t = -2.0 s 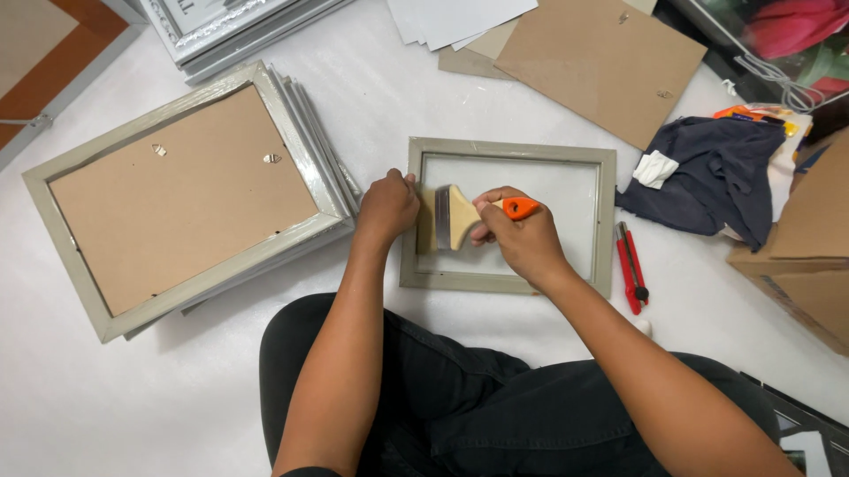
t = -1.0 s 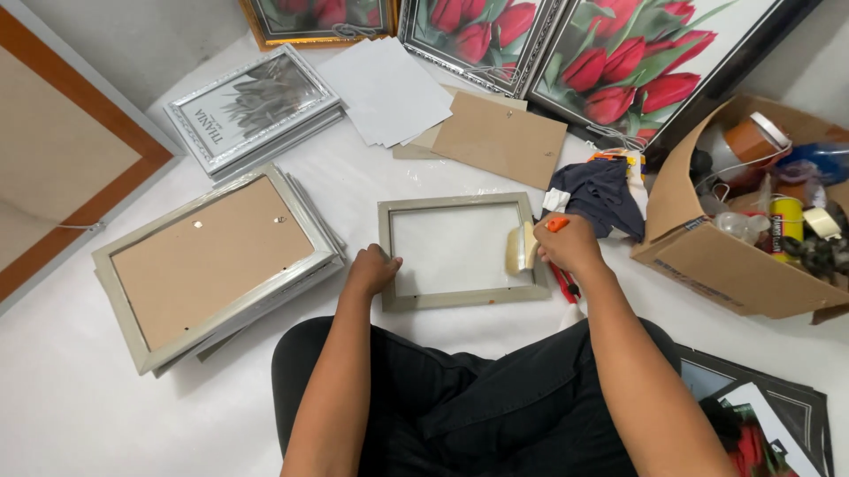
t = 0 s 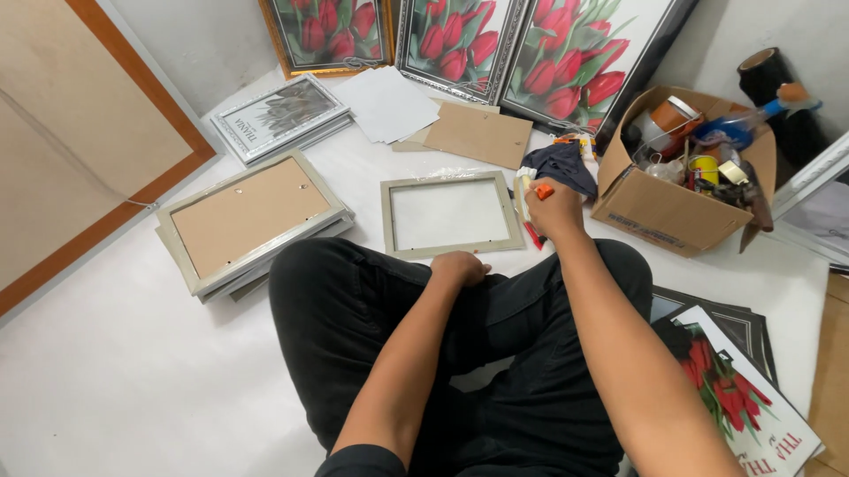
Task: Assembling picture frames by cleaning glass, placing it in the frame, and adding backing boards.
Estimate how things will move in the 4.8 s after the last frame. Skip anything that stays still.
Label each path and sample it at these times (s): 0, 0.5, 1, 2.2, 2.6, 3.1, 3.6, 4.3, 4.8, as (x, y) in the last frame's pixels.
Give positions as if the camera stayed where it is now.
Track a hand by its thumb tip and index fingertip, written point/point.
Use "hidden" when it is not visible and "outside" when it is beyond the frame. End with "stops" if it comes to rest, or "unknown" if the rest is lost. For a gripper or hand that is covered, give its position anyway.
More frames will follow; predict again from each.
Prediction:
paintbrush with orange-tipped handle: (532, 197) (497, 153) (556, 226) (534, 217) stops
white tissue: (525, 175) (525, 175) (525, 175) (432, 184) (432, 187) (425, 182) (431, 193) (432, 188) (433, 180)
left hand: (486, 266)/(466, 267) (468, 306)/(465, 306) (481, 287)/(476, 290) (428, 172)/(426, 173) (423, 170)/(419, 174) (415, 171)/(420, 174) (430, 174)/(423, 174) (423, 170)/(418, 171) (425, 167)/(425, 161)
right hand: (526, 198)/(528, 189) (505, 165)/(503, 162) (521, 223)/(535, 210) (443, 169)/(441, 168) (438, 181)/(437, 175) (434, 170)/(431, 170) (441, 173)/(440, 177) (430, 176)/(440, 168) (431, 177)/(433, 168)

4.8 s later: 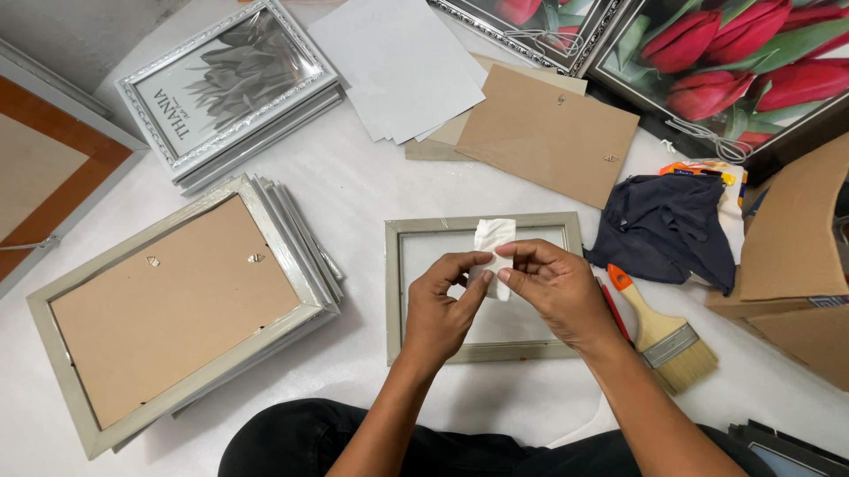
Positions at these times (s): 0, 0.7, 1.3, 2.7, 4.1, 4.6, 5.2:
white tissue: (495, 254) (492, 273) (435, 270) (401, 241) (406, 313) (399, 228) (412, 318)
left hand: (490, 273)/(489, 255) (489, 273)/(486, 267) (431, 285)/(431, 280) (455, 275)/(414, 248) (444, 356)/(405, 318) (481, 260)/(410, 231) (495, 363)/(420, 321)
right hand: (496, 275)/(500, 252) (496, 277)/(493, 260) (519, 264)/(521, 240) (539, 275)/(535, 247) (533, 269)/(532, 238) (531, 266)/(520, 243) (542, 269)/(527, 249)

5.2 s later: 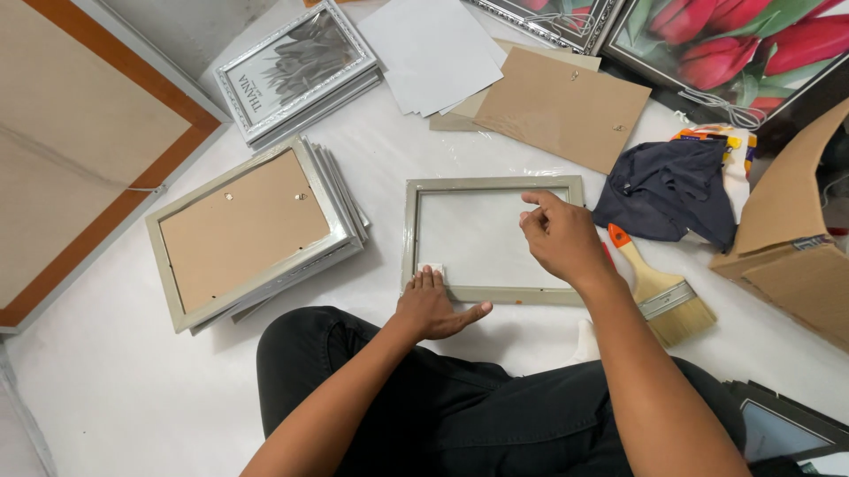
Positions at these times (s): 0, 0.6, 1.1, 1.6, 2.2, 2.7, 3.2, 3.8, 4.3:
white tissue: (432, 272) (440, 202) (443, 228) (453, 282) (462, 203) (464, 243) (474, 283) (484, 220) (502, 216)
left hand: (492, 304)/(439, 274) (494, 223)/(444, 206) (500, 269)/(447, 233) (509, 332)/(458, 283) (516, 244)/(466, 207) (514, 300)/(467, 247) (527, 336)/(475, 285) (536, 275)/(485, 224) (549, 281)/(497, 224)
right hand: (533, 217)/(525, 203) (523, 220)/(510, 210) (535, 213)/(523, 203) (547, 218)/(531, 208) (552, 213)/(536, 199) (543, 205)/(538, 210) (541, 214)/(548, 234) (579, 473)/(574, 468) (584, 417)/(585, 440)

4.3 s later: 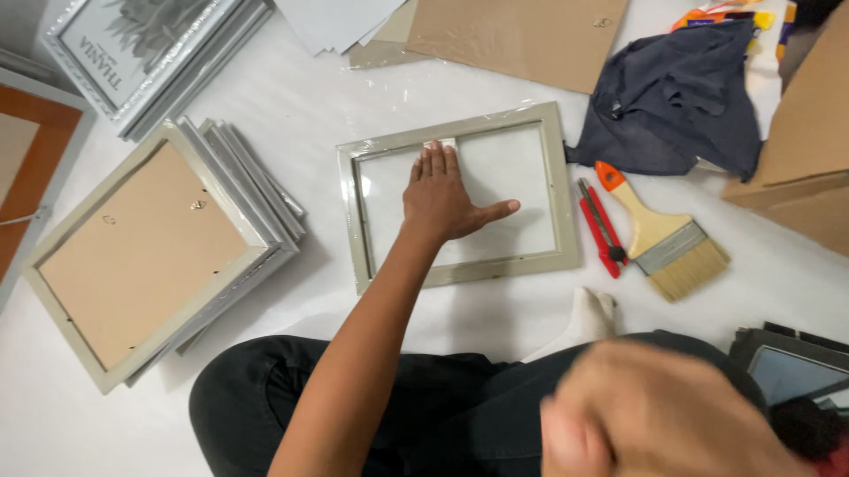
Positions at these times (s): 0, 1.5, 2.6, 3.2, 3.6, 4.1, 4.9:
white tissue: (442, 144) (444, 118) (480, 177) (489, 136) (519, 209) (508, 168) (511, 147)
left hand: (512, 214)/(439, 154) (521, 168)/(450, 123) (559, 234)/(487, 179) (563, 197)/(491, 140) (599, 276)/(522, 210) (587, 248)/(517, 171) (594, 229)/(516, 150)
right hand: (579, 431)/(583, 455) (546, 86)/(574, 132) (566, 91)/(583, 131) (557, 81)/(578, 125) (566, 91)/(585, 133) (613, 70)/(623, 115) (596, 60)/(608, 106)

